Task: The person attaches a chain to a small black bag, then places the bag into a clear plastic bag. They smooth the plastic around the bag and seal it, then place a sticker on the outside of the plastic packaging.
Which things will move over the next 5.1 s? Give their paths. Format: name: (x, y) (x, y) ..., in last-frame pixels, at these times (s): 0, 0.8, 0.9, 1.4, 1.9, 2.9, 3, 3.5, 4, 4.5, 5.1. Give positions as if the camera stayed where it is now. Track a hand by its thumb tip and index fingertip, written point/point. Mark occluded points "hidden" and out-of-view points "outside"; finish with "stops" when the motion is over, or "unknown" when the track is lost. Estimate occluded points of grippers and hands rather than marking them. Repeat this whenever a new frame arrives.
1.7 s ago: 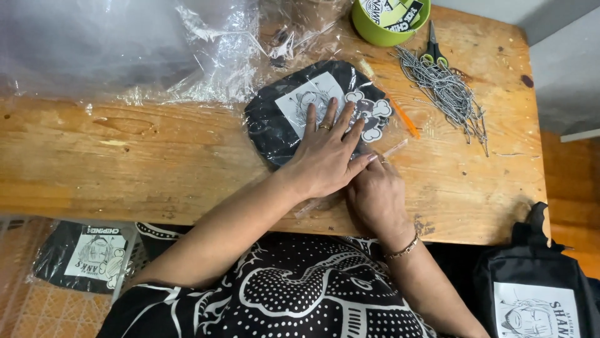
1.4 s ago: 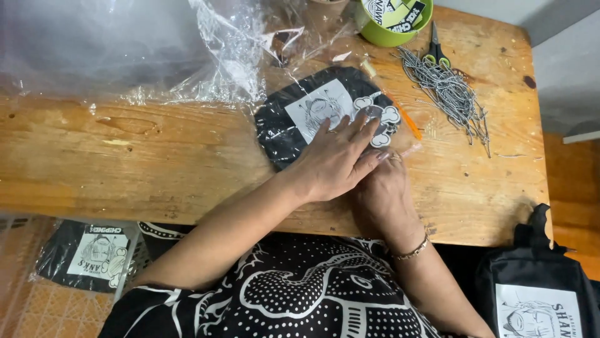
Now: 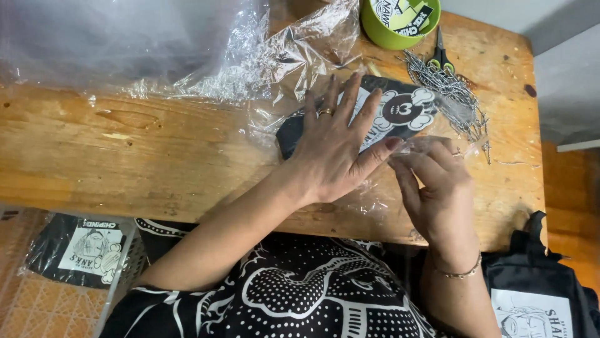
small black printed pouch with skull tag: (352, 117) (338, 128) (335, 126) (332, 124) (322, 103) (314, 89) (314, 89) (312, 90) (299, 89) (306, 93) (308, 94)
clear plastic packaging bag: (337, 105) (324, 123) (324, 121) (330, 123) (331, 124) (331, 121) (330, 120) (329, 122) (324, 121) (329, 123) (333, 129)
left hand: (394, 144)/(381, 85) (415, 176)/(395, 139) (405, 174)/(397, 144) (413, 176)/(404, 139) (403, 173)/(397, 134) (382, 200)/(394, 139) (378, 199)/(394, 140) (376, 197)/(384, 147) (374, 197)/(383, 152) (396, 170)/(394, 163) (342, 71)/(311, 49)
right hand: (393, 161)/(393, 159) (386, 161)/(379, 164) (385, 169)/(377, 166) (379, 178)/(376, 185) (371, 174)/(365, 169) (368, 141)/(372, 125) (368, 139)/(372, 121) (374, 145)/(371, 111) (369, 128)/(371, 106) (368, 133)/(376, 93) (368, 131)/(368, 120)

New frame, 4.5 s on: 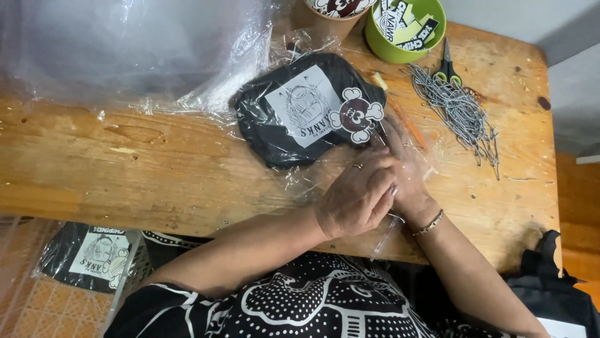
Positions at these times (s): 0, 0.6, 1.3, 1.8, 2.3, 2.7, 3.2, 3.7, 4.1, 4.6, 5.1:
small black printed pouch with skull tag: (306, 111) (309, 111) (310, 111) (342, 141) (336, 143) (312, 139) (307, 140) (304, 129) stops
clear plastic packaging bag: (328, 141) (334, 145) (337, 141) (365, 151) (366, 150) (347, 147) (345, 149) (339, 147) (341, 144) (344, 150) (340, 145)
left hand: (395, 190)/(393, 182) (342, 89)/(312, 66) (345, 94)/(320, 60) (363, 125)/(335, 82) (373, 96)/(359, 69) (380, 99)/(363, 75) (366, 114)/(345, 70) (364, 127)/(348, 87) (369, 137)/(345, 95) (359, 143)/(342, 96) (362, 139)/(350, 93)
right hand: (369, 150)/(376, 111) (368, 147)/(369, 137) (372, 139)/(366, 130) (382, 149)/(387, 137) (371, 155)/(375, 164) (356, 153)/(359, 138) (380, 177)/(380, 137) (345, 181)/(368, 152) (348, 176)/(350, 161) (383, 174)/(387, 156) (357, 157)/(365, 123)

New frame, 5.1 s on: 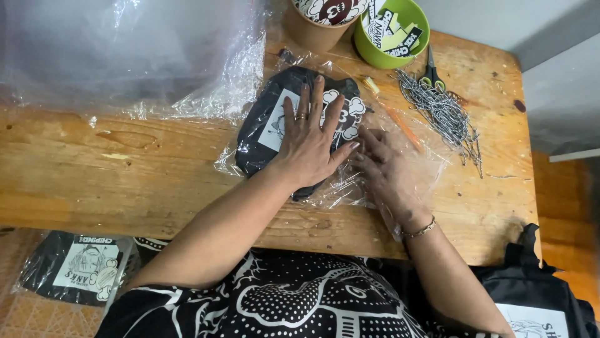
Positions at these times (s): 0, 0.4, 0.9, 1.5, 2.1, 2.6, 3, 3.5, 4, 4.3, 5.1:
black and white NAWRI sticker: (377, 33) (377, 33) (377, 33) (377, 33) (377, 33) (377, 33) (377, 33) (380, 21) (412, 12) (414, 51) (373, 139)
left hand: (354, 141)/(341, 96) (356, 142)/(347, 105) (354, 142)/(345, 109) (348, 149)/(344, 110) (354, 130)/(352, 98) (354, 118)/(350, 105) (381, 57)/(378, 20) (380, 46)/(373, 18) (395, 35)/(384, 29) (399, 69)/(398, 69) (354, 142)/(360, 130)
right hand: (350, 158)/(356, 125) (349, 156)/(345, 126) (346, 151)/(346, 123) (368, 172)/(367, 156) (368, 170)/(361, 146) (405, 133)/(399, 127) (392, 27)/(395, 35) (372, 33)/(387, 43) (410, 14)/(410, 16) (415, 51)/(418, 55) (392, 134)/(391, 134)

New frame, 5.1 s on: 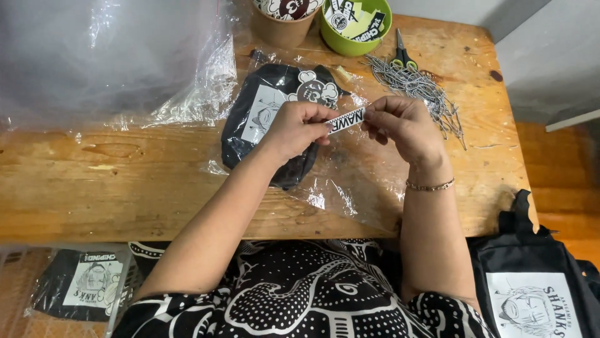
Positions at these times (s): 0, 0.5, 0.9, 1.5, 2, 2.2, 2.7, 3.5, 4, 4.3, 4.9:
clear plastic packaging bag: (320, 146) (320, 146) (318, 142) (316, 139) (317, 135) (317, 136) (311, 136) (313, 138) stops
black and white NAWRI sticker: (345, 121) (349, 126) (404, 146) (403, 150) (357, 141) (341, 138) (293, 129) (267, 126) (272, 123) (267, 123) (267, 126)
left hand: (330, 128)/(335, 116) (338, 138)/(340, 128) (375, 162)/(364, 151) (372, 168)/(367, 165) (387, 149)/(383, 153) (392, 157)/(390, 159) (389, 163)/(388, 167) (238, 99)/(244, 96) (244, 106)/(252, 98) (247, 104)/(255, 98) (248, 105)/(260, 96)
right hand: (366, 115)/(366, 115) (352, 125)/(354, 125) (407, 142)/(405, 143) (405, 151)/(401, 149) (375, 155)/(375, 158) (355, 137)/(356, 141) (299, 125)/(301, 109) (281, 121)/(270, 112) (280, 127)/(270, 111) (280, 123)/(266, 112) (280, 130)/(271, 123)

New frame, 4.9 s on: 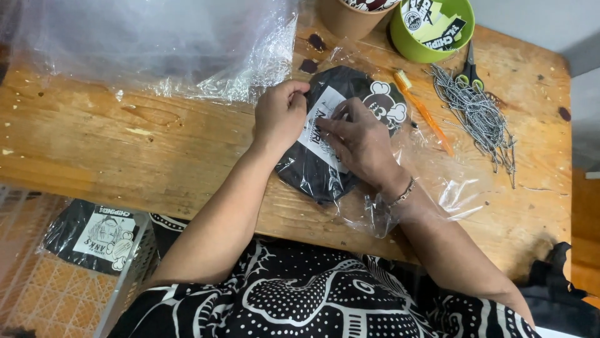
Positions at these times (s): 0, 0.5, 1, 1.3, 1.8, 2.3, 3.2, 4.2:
clear plastic packaging bag: (364, 148) (363, 149) (363, 149) (365, 150) (368, 151) (368, 151) (371, 157) (375, 159)
black and white NAWRI sticker: (318, 127) (310, 127) (307, 118) (309, 117) (308, 113) (309, 115) (310, 111) (306, 118)
left hand: (301, 100)/(313, 92) (303, 100)/(315, 93) (299, 98)/(311, 90) (297, 101)/(309, 90) (315, 109)/(313, 91) (298, 90)/(308, 88) (306, 119)/(315, 99) (398, 181)/(395, 149)
right hand: (327, 132)/(319, 123) (319, 135)/(321, 126) (314, 142)/(309, 130) (318, 136)/(313, 120) (338, 139)/(326, 122) (331, 132)/(319, 119) (363, 171)/(354, 146) (394, 176)/(400, 146)

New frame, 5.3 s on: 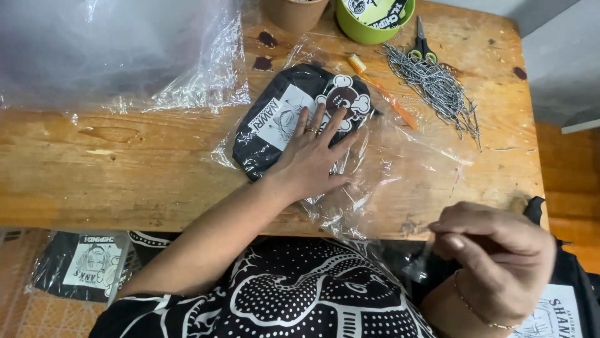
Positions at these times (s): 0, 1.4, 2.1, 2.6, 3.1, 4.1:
small black printed pouch with skull tag: (298, 124) (325, 99) (322, 96) (324, 94) (321, 97) (319, 100)
clear plastic packaging bag: (342, 153) (331, 150) (325, 149) (328, 148) (327, 150) (325, 153)
black and white NAWRI sticker: (264, 115) (312, 62) (308, 60) (311, 60) (308, 62) (307, 65)
left hand: (355, 179)/(363, 128) (285, 140)/(279, 108) (276, 138)/(258, 118) (273, 126)/(247, 110) (280, 130)/(267, 115) (262, 140)/(226, 106)
right hand: (448, 242)/(440, 226) (393, 143)/(410, 116) (387, 126)/(390, 130) (390, 137)/(399, 119) (393, 151)/(406, 121) (402, 133)/(401, 128)

